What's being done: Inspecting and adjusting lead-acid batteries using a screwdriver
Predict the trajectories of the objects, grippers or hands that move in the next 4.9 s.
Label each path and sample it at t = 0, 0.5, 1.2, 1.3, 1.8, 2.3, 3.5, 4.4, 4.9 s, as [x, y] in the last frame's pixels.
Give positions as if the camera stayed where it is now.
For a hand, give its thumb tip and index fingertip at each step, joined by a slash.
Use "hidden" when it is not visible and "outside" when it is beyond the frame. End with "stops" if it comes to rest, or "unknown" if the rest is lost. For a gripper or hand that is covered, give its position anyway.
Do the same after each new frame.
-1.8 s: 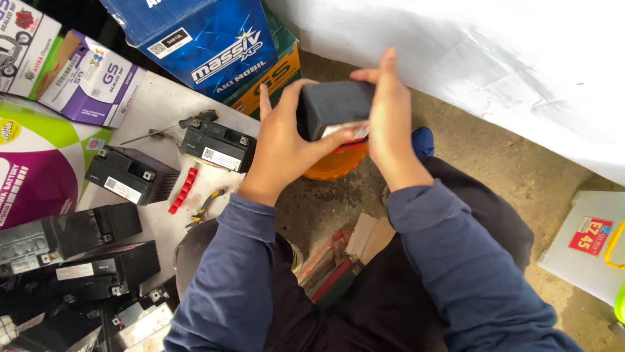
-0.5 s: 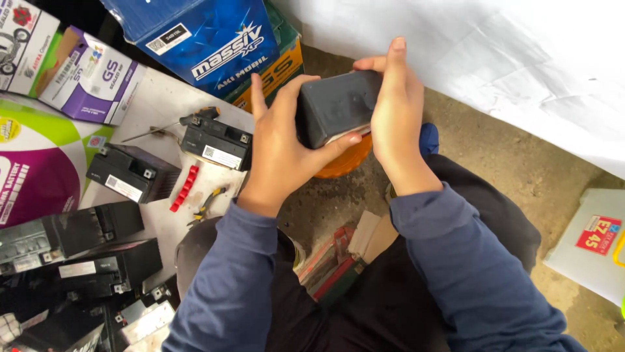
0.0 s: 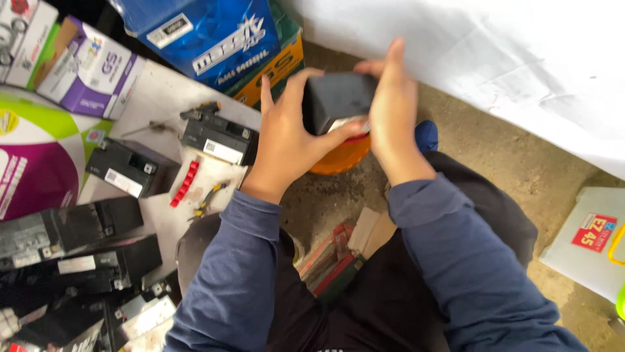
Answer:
black battery with red top and white label: [339, 105] [340, 99] [339, 102] [338, 100] [338, 91] [358, 82] [330, 102] [324, 105] [332, 93]
left hand: [359, 129]/[319, 74] [358, 127]/[315, 68] [357, 126]/[316, 73] [354, 122]/[312, 69] [328, 103]/[305, 57] [157, 55]/[229, 22] [160, 53]/[223, 30] [177, 52]/[237, 35] [175, 53]/[236, 36]
right hand: [402, 49]/[352, 73] [402, 41]/[355, 64] [395, 41]/[354, 65] [391, 37]/[354, 63] [342, 78]/[355, 28] [331, 106]/[395, 26] [309, 98]/[345, 62] [301, 108]/[330, 70] [309, 98]/[348, 61]

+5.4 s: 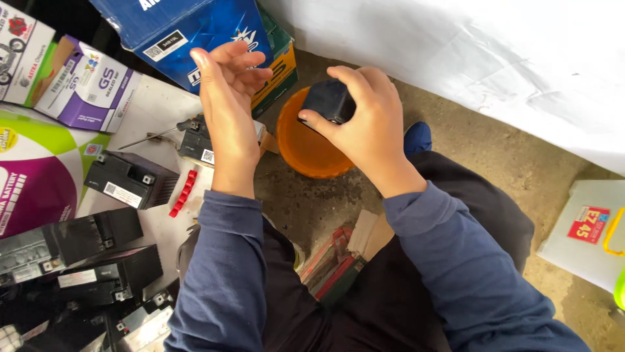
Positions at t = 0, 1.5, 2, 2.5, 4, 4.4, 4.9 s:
black battery with red top and white label: [329, 106] [346, 91] [346, 93] [343, 95] [332, 94] [338, 95] [335, 101]
left hand: [193, 62]/[249, 49] [204, 60]/[251, 48] [201, 58]/[249, 47] [204, 59]/[250, 47] [202, 59]/[245, 47] [202, 59]/[246, 46] [206, 55]/[251, 45]
right hand: [308, 113]/[333, 72] [332, 79]/[369, 43] [334, 80]/[367, 49] [329, 80]/[365, 52] [310, 98]/[354, 43] [317, 92]/[364, 42] [315, 102]/[353, 47]

